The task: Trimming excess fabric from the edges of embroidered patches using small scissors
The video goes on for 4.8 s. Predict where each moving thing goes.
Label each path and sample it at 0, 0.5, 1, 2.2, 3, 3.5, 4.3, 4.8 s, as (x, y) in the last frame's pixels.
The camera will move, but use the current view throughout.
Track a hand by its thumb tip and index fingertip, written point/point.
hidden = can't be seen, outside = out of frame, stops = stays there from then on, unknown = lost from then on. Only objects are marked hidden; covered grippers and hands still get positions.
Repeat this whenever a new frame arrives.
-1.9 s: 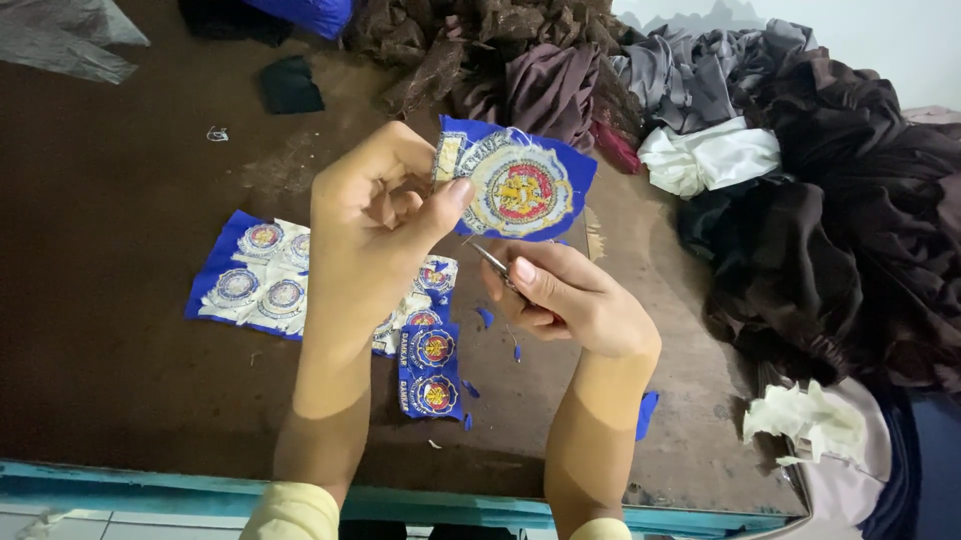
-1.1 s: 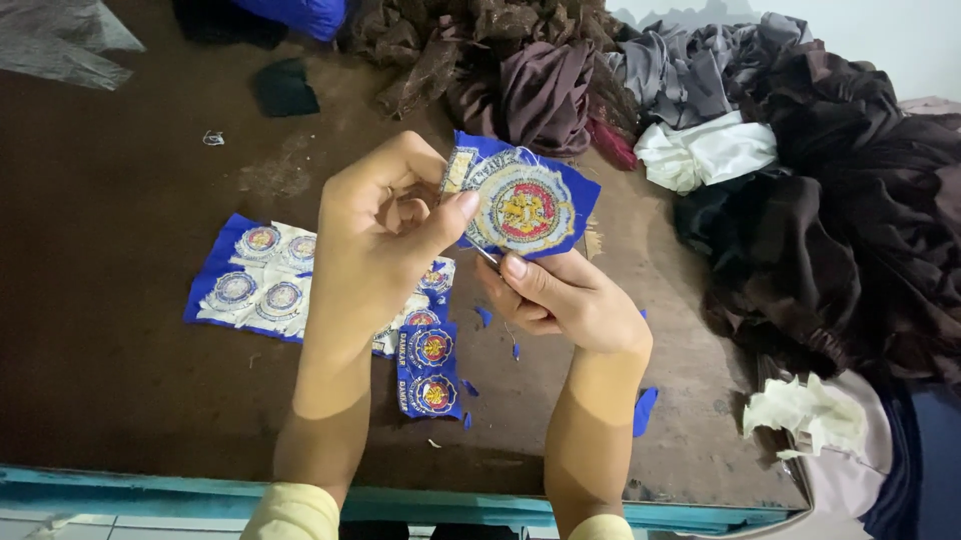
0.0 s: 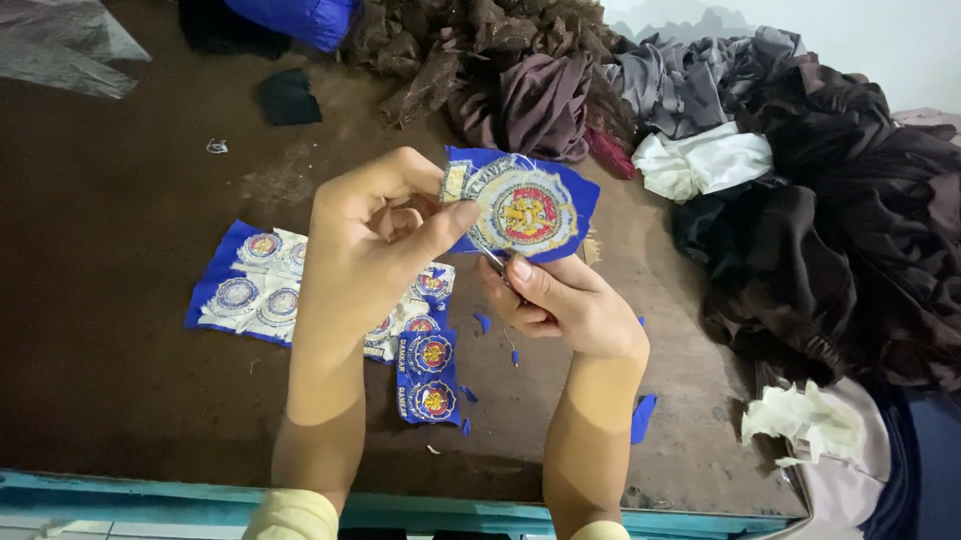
large blue embroidered patch: (520, 207) (522, 213) (520, 210) (511, 218) (508, 211) (503, 208) (506, 206) (497, 205)
left hand: (483, 207)/(445, 224) (483, 208)/(440, 229) (483, 210)/(444, 228) (471, 216)/(445, 222) (466, 213)/(431, 230) (463, 210)/(429, 229) (457, 207)/(429, 227) (449, 192)/(424, 218)
right hand: (512, 269)/(494, 301) (509, 270)/(528, 313) (506, 268)/(504, 308) (497, 266)/(509, 316) (494, 259)/(496, 314) (490, 256)/(502, 311) (491, 252)/(517, 314) (495, 250)/(488, 297)

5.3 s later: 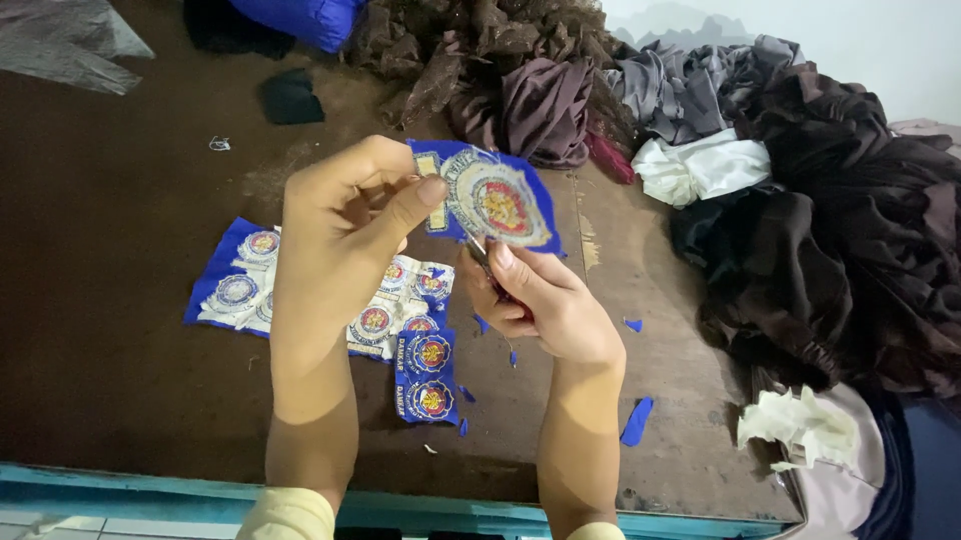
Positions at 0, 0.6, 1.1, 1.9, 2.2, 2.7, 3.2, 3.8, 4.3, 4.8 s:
large blue embroidered patch: (490, 199) (513, 207) (520, 209) (486, 214) (480, 187) (509, 156) (463, 134) (476, 144) (511, 151) (509, 152)
small metal thread snips: (482, 258) (486, 243) (487, 237) (487, 248) (487, 253) (547, 227) (505, 257) (498, 240) (508, 244) (507, 243)
left hand: (446, 183)/(416, 213) (465, 196)/(445, 212) (472, 202)/(454, 209) (453, 176)/(452, 167) (458, 179)/(422, 207) (472, 189)/(447, 210) (467, 178)/(431, 198) (476, 190)/(451, 202) (483, 202)/(483, 194) (482, 203)/(480, 192)
right hand: (492, 249)/(482, 296) (493, 243)/(510, 302) (496, 237)/(505, 300) (534, 258)/(505, 284) (505, 252)/(482, 287) (567, 190)/(522, 226) (523, 248)/(495, 292) (515, 233)/(486, 273) (521, 235)/(489, 269) (521, 237)/(496, 280)

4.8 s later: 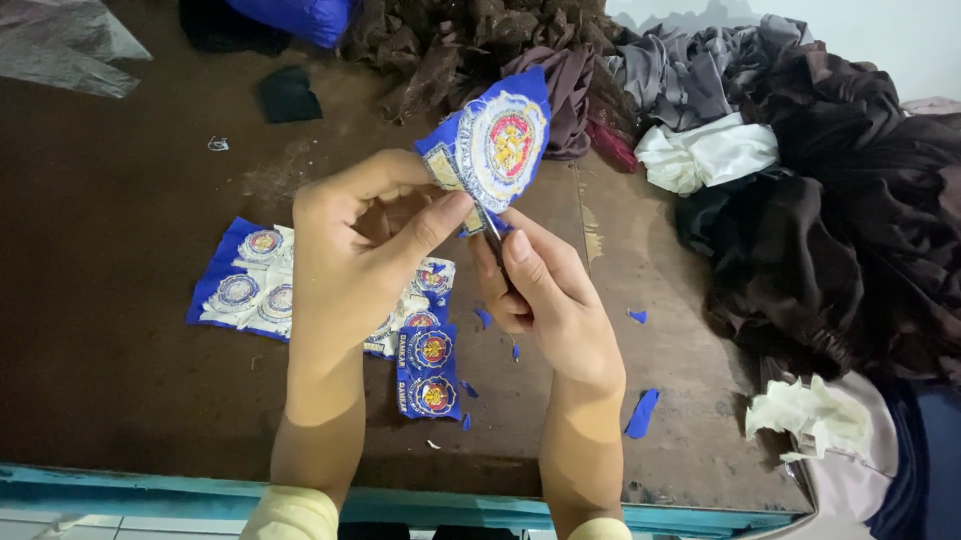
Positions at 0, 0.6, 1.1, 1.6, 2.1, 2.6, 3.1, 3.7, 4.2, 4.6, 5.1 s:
large blue embroidered patch: (494, 147) (504, 151) (524, 148) (526, 156) (548, 174) (562, 222) (628, 165) (543, 226) (465, 184) (469, 201) (477, 222)
small metal thread snips: (495, 241) (490, 231) (495, 238) (517, 229) (659, 230) (674, 245) (717, 243) (639, 291) (581, 265) (521, 222) (532, 223)
left hand: (468, 200)/(466, 189) (470, 207)/(464, 202) (475, 203)/(474, 184) (472, 201)/(470, 190) (485, 210)/(474, 222) (532, 289)/(514, 279) (521, 261)/(531, 179) (502, 199)/(501, 157) (457, 173)/(470, 171) (469, 187)/(475, 174) (474, 201)/(465, 225)
right hand: (508, 235)/(487, 279) (505, 232)/(480, 266) (509, 228)/(488, 274) (534, 224)/(488, 262) (592, 201)/(605, 251) (611, 203)/(611, 234) (668, 199)/(671, 238) (598, 244)/(592, 224) (540, 231)/(559, 201) (513, 235)/(531, 228) (529, 236)/(542, 222)

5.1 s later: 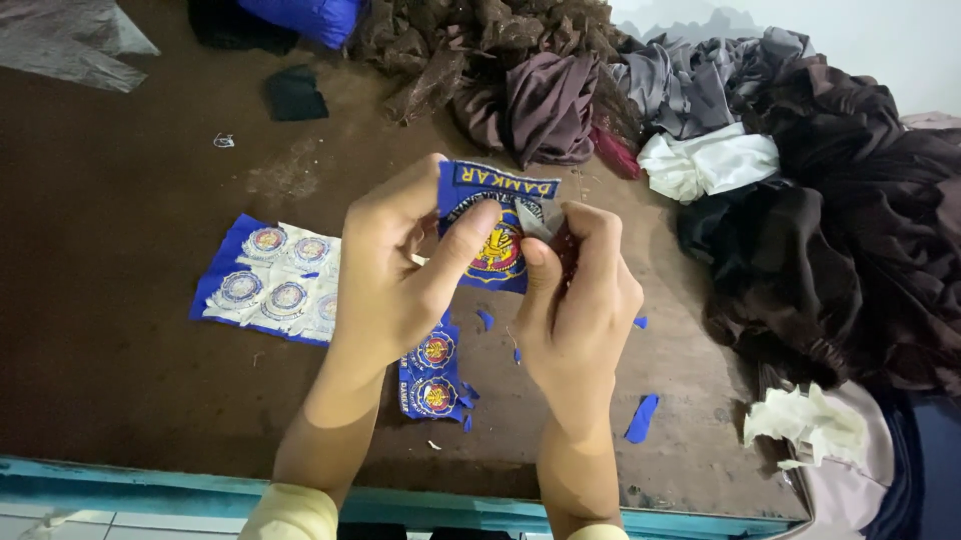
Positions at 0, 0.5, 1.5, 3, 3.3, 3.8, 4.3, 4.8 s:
large blue embroidered patch: (494, 225) (489, 226) (477, 199) (455, 183) (459, 186) (460, 178) (529, 215) (517, 225)
small metal thread snips: (547, 228) (548, 220) (560, 233) (548, 226) (536, 223) (620, 203) (644, 203) (666, 240)
left hand: (492, 205)/(481, 228) (491, 200)/(472, 227) (452, 169)/(438, 223) (428, 157)/(420, 206) (434, 160)/(439, 189) (437, 156)/(430, 204) (515, 244)/(542, 268) (541, 270)/(541, 211)
right hand: (544, 240)/(556, 227) (545, 234)/(554, 231) (554, 251)/(571, 237) (542, 247)/(561, 239) (536, 241)/(548, 233) (634, 220)/(612, 231) (575, 189)/(585, 146) (563, 214)/(600, 237)

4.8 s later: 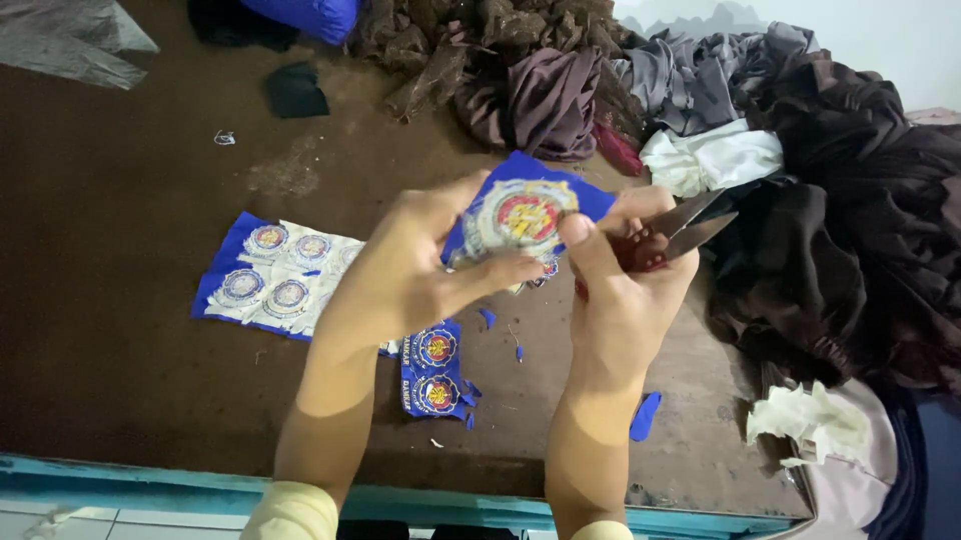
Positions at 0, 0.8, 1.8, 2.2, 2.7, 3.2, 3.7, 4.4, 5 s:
large blue embroidered patch: (521, 222) (477, 209) (479, 211) (481, 213) (468, 206) (508, 206) (498, 230) (473, 232) (476, 233)
small metal thread snips: (671, 237) (538, 243) (539, 239) (544, 239) (548, 236) (625, 249) (628, 275) (540, 263) (539, 264)
left hand: (545, 267)/(546, 207) (517, 225)/(489, 213) (520, 226)/(476, 234) (525, 228)/(478, 232) (516, 223)/(470, 197) (538, 240)/(534, 209) (527, 247)/(525, 232) (499, 243)/(487, 257) (509, 241)/(489, 255)
right hand: (567, 211)/(605, 235) (547, 261)/(535, 274) (543, 256)/(526, 261) (550, 255)/(528, 259) (553, 256)/(530, 256) (580, 251)/(572, 200) (548, 250)/(570, 275) (556, 261)/(534, 302) (558, 261)/(536, 302)

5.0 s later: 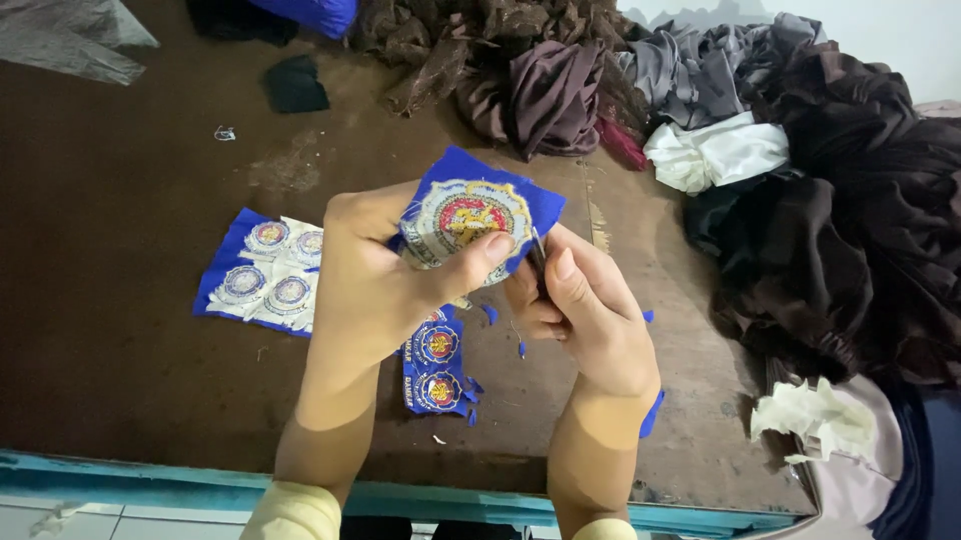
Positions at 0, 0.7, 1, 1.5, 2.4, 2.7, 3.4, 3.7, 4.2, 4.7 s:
large blue embroidered patch: (475, 225) (476, 223) (478, 228) (481, 236) (487, 249) (488, 248) (485, 253) (483, 254) (490, 253) (491, 256)
left hand: (508, 233)/(488, 248) (511, 232)/(496, 238) (513, 238)/(491, 247) (515, 240)/(505, 239) (520, 248)/(509, 240) (523, 241)/(507, 238) (518, 245)/(490, 257) (515, 242)/(481, 259) (522, 246)/(495, 253) (526, 239)/(504, 246)
right hand: (557, 254)/(536, 295) (556, 246)/(531, 289) (553, 249)/(537, 297) (556, 247)/(507, 265) (560, 244)/(497, 244) (564, 248)/(531, 281) (559, 248)/(528, 275) (550, 247)/(536, 279) stops

